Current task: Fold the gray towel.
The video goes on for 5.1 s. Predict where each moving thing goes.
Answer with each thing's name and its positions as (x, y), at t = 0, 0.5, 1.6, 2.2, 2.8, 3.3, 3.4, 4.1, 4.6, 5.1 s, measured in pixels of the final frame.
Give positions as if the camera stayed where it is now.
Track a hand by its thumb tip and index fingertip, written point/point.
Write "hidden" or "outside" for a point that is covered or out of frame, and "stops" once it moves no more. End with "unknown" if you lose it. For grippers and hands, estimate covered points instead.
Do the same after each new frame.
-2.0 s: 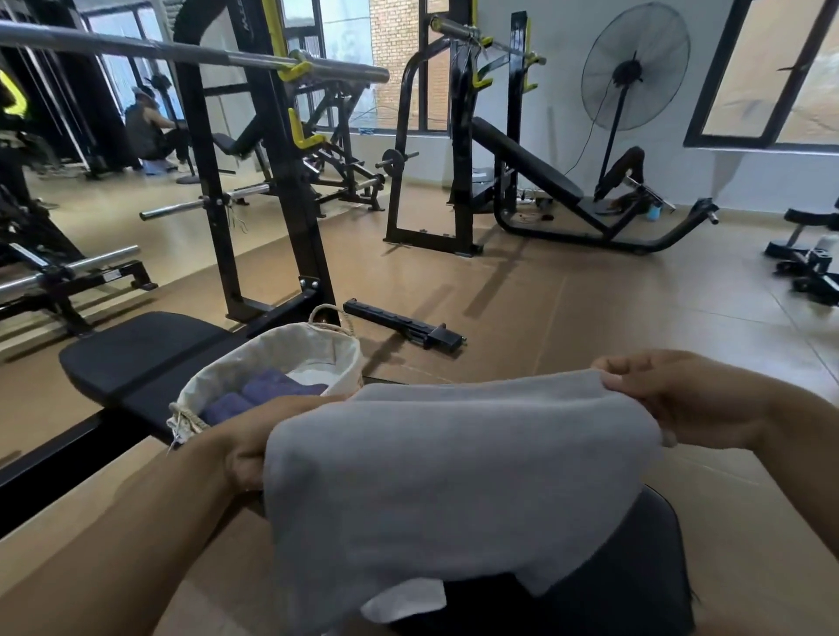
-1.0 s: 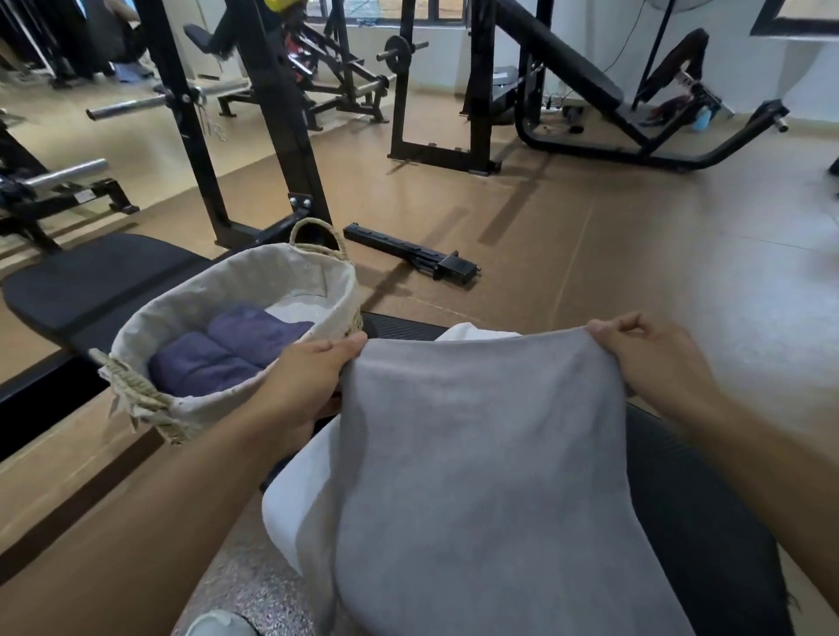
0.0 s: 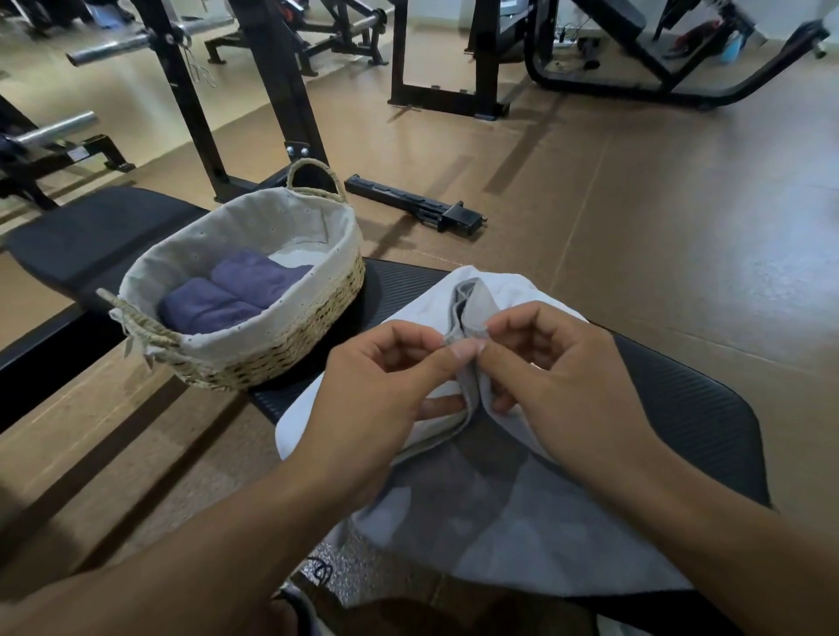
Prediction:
gray towel: (485, 498) (490, 505) (529, 457) (475, 462) (471, 482) (456, 407) (459, 404) (510, 442) (484, 430) (484, 432)
left hand: (474, 351)/(457, 352) (452, 337)/(477, 359) (458, 363)/(394, 361) (416, 305)/(399, 279) (441, 303)/(431, 320) (336, 238)/(341, 266) (326, 234)/(333, 266) (363, 375)/(345, 382) (354, 371)/(344, 358) (360, 376)/(350, 371)
right hand: (473, 342)/(481, 339) (445, 374)/(486, 349) (559, 297)/(569, 281) (500, 311)/(507, 277) (460, 445)/(466, 408) (536, 444)/(540, 420) (560, 448)/(570, 425) (619, 377)/(623, 381) (620, 387)/(629, 367) (602, 388)/(617, 374)

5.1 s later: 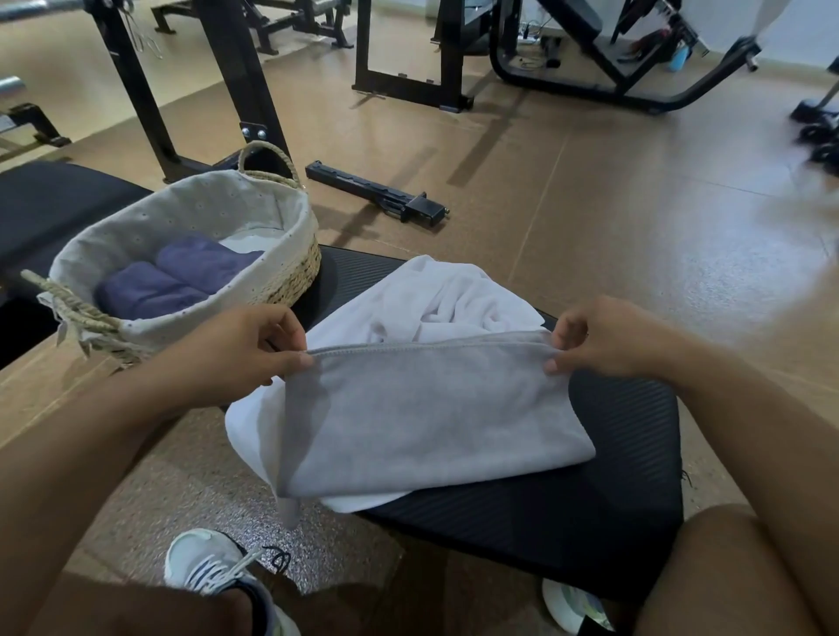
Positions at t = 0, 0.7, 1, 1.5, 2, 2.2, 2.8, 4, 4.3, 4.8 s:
left hand: (312, 361)/(301, 356) (300, 352)/(297, 359) (306, 355)/(300, 358) (309, 371)/(301, 350) (324, 374)/(319, 359) (318, 382)/(318, 360) (314, 359)/(309, 357) (319, 361)/(315, 363) (336, 374)/(328, 359) (322, 361)/(305, 368)
right hand: (542, 370)/(556, 357) (532, 350)/(535, 343) (536, 358)/(538, 344) (538, 360)/(541, 348) (531, 338)/(539, 338) (529, 345)/(535, 344) (533, 347)/(544, 341) (547, 347)/(549, 346) (539, 351)/(532, 339) (549, 353)/(548, 352)

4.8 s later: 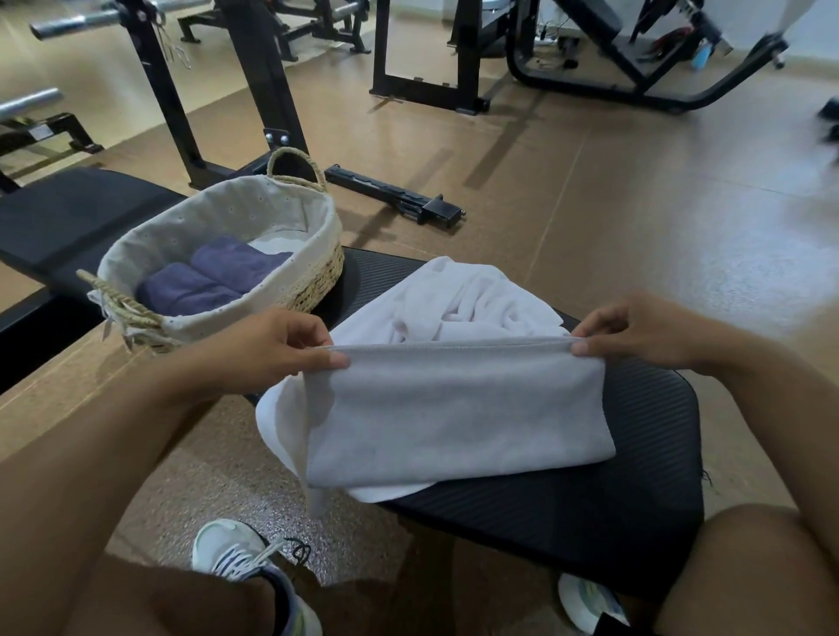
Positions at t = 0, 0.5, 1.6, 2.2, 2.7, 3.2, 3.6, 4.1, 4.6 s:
gray towel: (459, 412) (453, 394) (454, 390) (434, 435) (422, 432) (421, 428) (424, 414) (434, 416) (455, 469)
left hand: (349, 356)/(333, 363) (338, 361)/(313, 358) (343, 320)/(319, 323) (432, 362)/(415, 332) (447, 370)/(420, 316) (429, 365)/(431, 304) (427, 342)/(417, 284) (426, 398)/(396, 371) (445, 394)/(402, 376)
right hand: (569, 351)/(568, 351) (580, 323)/(596, 336) (558, 320)/(580, 334) (433, 359)/(446, 353) (468, 348)/(432, 350) (450, 383)/(440, 290) (452, 377)/(463, 370) (478, 410)/(468, 362) (486, 425)/(489, 398)

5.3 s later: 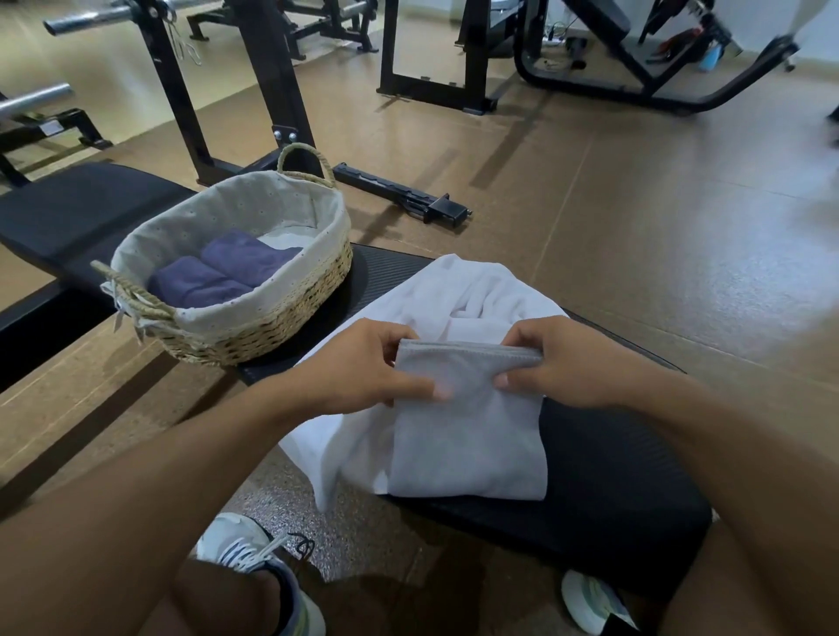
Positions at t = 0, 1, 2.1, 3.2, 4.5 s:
gray towel: (469, 422) (445, 339) (446, 371) (430, 394) (434, 376)
left hand: (453, 396)/(431, 375) (384, 325)/(387, 320) (422, 395)/(408, 364) (461, 347)/(442, 341) (419, 307)/(375, 330)
right hand: (491, 380)/(501, 367) (484, 323)/(473, 309) (471, 407)/(487, 373) (431, 396)/(447, 292) (445, 361)/(420, 333)

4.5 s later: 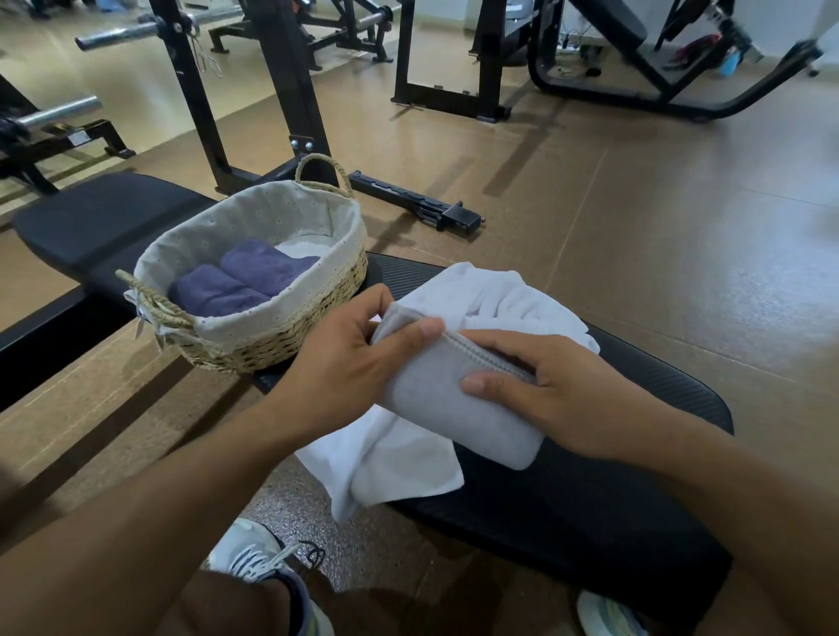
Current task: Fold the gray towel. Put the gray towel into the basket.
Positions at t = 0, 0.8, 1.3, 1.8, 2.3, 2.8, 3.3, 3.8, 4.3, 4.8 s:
gray towel: (452, 391) (449, 403) (428, 397) (357, 267) (275, 211) (289, 236) (289, 240) (290, 241) (287, 236) (300, 236)
left hand: (438, 320)/(392, 343) (430, 323)/(412, 349) (405, 308)/(405, 321) (266, 200)/(276, 188) (297, 259)/(273, 244) (331, 282)/(282, 263) (327, 296)/(286, 267) (306, 302)/(287, 298) (307, 298)/(286, 287) (362, 284)/(356, 252)
right hand: (464, 376)/(438, 346) (449, 364)/(427, 360) (430, 357)/(417, 332) (357, 234)/(346, 206) (271, 184)/(275, 192) (305, 209)/(306, 208) (315, 260)/(281, 218) (321, 266)/(285, 223) (308, 257)/(326, 260) (416, 297)/(400, 259)

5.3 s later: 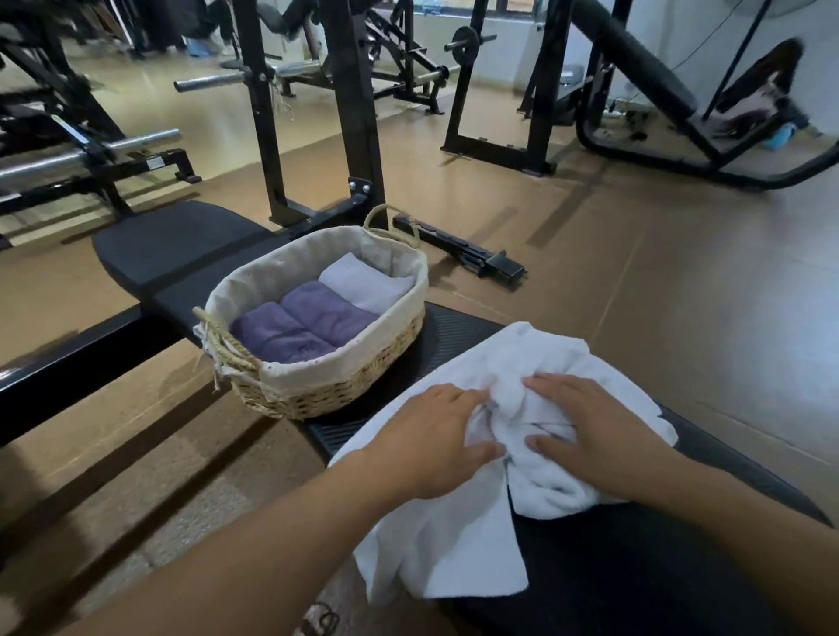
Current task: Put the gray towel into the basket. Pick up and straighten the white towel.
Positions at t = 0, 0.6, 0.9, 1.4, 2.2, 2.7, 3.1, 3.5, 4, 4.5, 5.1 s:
white towel: (496, 452) (505, 452) (517, 445) (512, 457) (511, 449) (491, 448) (501, 472) (499, 448) (483, 420) (494, 467) (495, 436)
left hand: (504, 439)/(491, 385) (513, 412)/(491, 324) (546, 396)/(510, 338) (532, 408)/(544, 399) (488, 360)/(482, 400) (453, 343)/(456, 355) (542, 427)/(508, 429) (492, 357)/(497, 371) (374, 284)/(384, 305) (542, 409)/(510, 373) (459, 343)/(440, 333)
right hand: (525, 437)/(522, 380) (570, 374)/(541, 374) (579, 369)/(552, 389) (568, 391)/(533, 408) (597, 370)/(575, 345) (541, 391)/(545, 411) (516, 416)/(522, 401) (520, 467)/(603, 440) (584, 363)/(642, 397) (531, 446)/(502, 397) (602, 518)/(679, 475)

